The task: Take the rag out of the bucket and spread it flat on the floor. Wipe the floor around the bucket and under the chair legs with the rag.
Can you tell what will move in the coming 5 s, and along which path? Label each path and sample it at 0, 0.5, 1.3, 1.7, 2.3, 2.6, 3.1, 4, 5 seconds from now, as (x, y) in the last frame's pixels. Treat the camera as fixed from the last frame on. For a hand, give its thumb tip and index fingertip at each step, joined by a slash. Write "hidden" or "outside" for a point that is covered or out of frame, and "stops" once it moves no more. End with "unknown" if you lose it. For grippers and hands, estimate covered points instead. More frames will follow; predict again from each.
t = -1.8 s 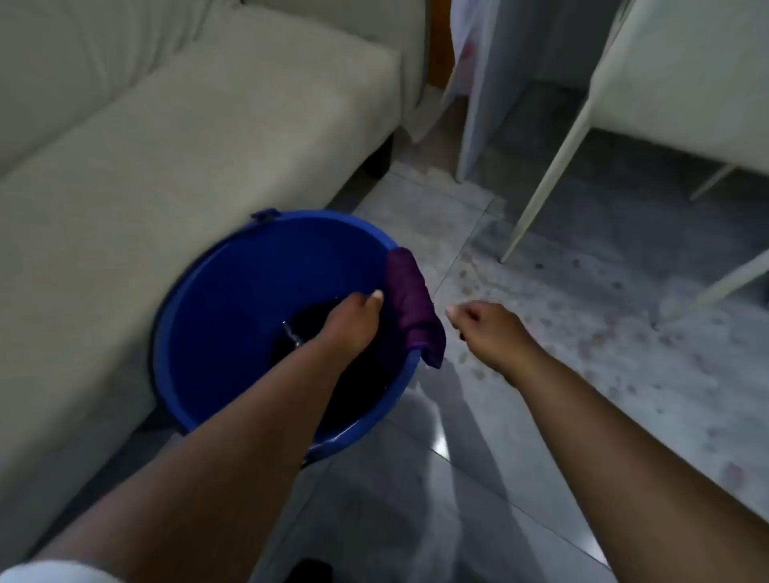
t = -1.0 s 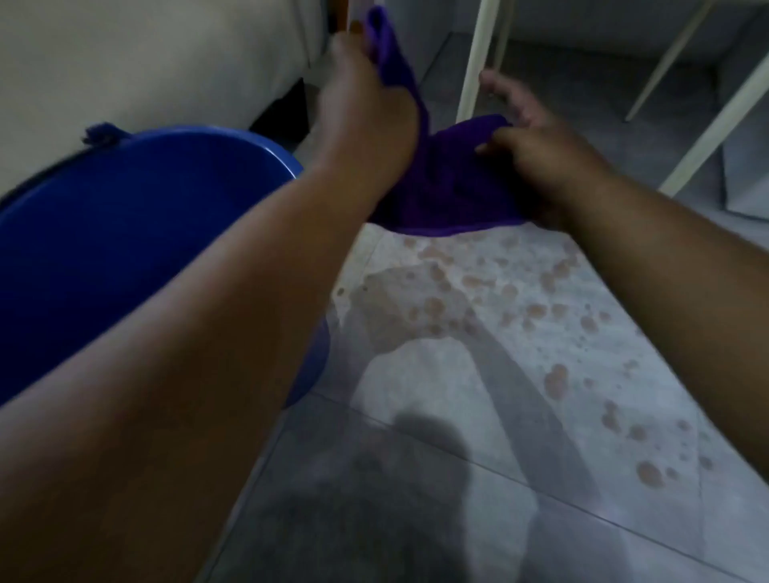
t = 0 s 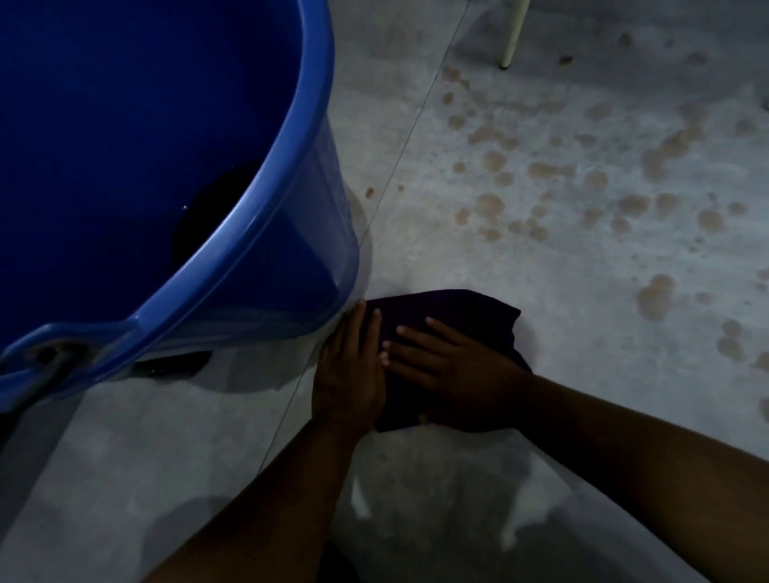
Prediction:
purple rag: (439, 355) (527, 250) (447, 138) (575, 282) (500, 131) (421, 92) (442, 28) (424, 72) (602, 68)
left hand: (381, 352)/(372, 316) (423, 298)/(401, 262) (427, 302)/(391, 261) (444, 242)/(416, 218) (460, 205)/(426, 173) (464, 207)/(426, 173) (465, 208)/(428, 177) (463, 209)/(423, 175) (520, 167)/(483, 135)
right hand: (417, 411)/(390, 357) (492, 295)/(478, 244) (414, 166)/(413, 129) (546, 326)/(525, 276) (461, 152)/(458, 104) (391, 116)/(384, 73) (406, 42)/(417, 5) (405, 95)/(389, 63) (557, 78)/(573, 38)

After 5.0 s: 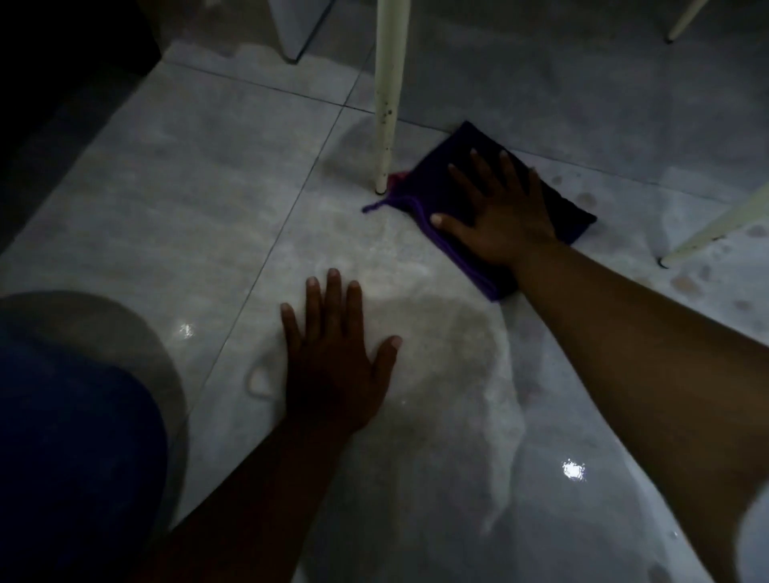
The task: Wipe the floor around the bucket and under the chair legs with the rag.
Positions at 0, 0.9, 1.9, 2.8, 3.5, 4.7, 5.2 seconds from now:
purple rag: (487, 207) (604, 183) (726, 418) outside outside outside outside
left hand: (394, 334)/(351, 282) (394, 334)/(352, 282) (428, 364)/(391, 316) (505, 409)/(473, 367) (631, 383)/(582, 314) (648, 386)/(587, 309) (646, 385)/(583, 308)
right hand: (436, 216)/(455, 166) (552, 174)/(593, 143) (653, 406)/(681, 342) (707, 428)/(732, 358) (737, 394)/(751, 329) (750, 244)/outside outside

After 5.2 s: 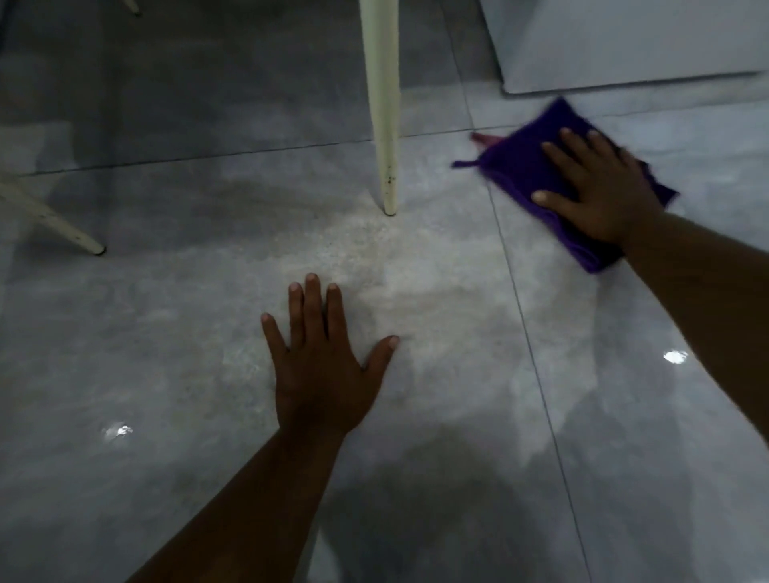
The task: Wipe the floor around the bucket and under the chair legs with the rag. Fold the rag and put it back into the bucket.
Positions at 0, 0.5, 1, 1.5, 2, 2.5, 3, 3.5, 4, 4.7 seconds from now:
purple rag: (577, 184) (528, 396) (767, 506) (643, 542) (173, 445) (396, 526) (319, 556) outside outside hidden
left hand: (389, 335)/(330, 285) (381, 331)/(327, 283) (390, 425)/(348, 361) outside/(96, 517) outside outside outside outside/(84, 577) outside unknown
right hand: (535, 194)/(549, 146) (488, 436)/(483, 356) (703, 468)/(763, 440) (605, 570)/(575, 464) (99, 505)/(126, 396) (356, 564)/(346, 464) (246, 548)/(330, 482) outside outside/(319, 575) unknown

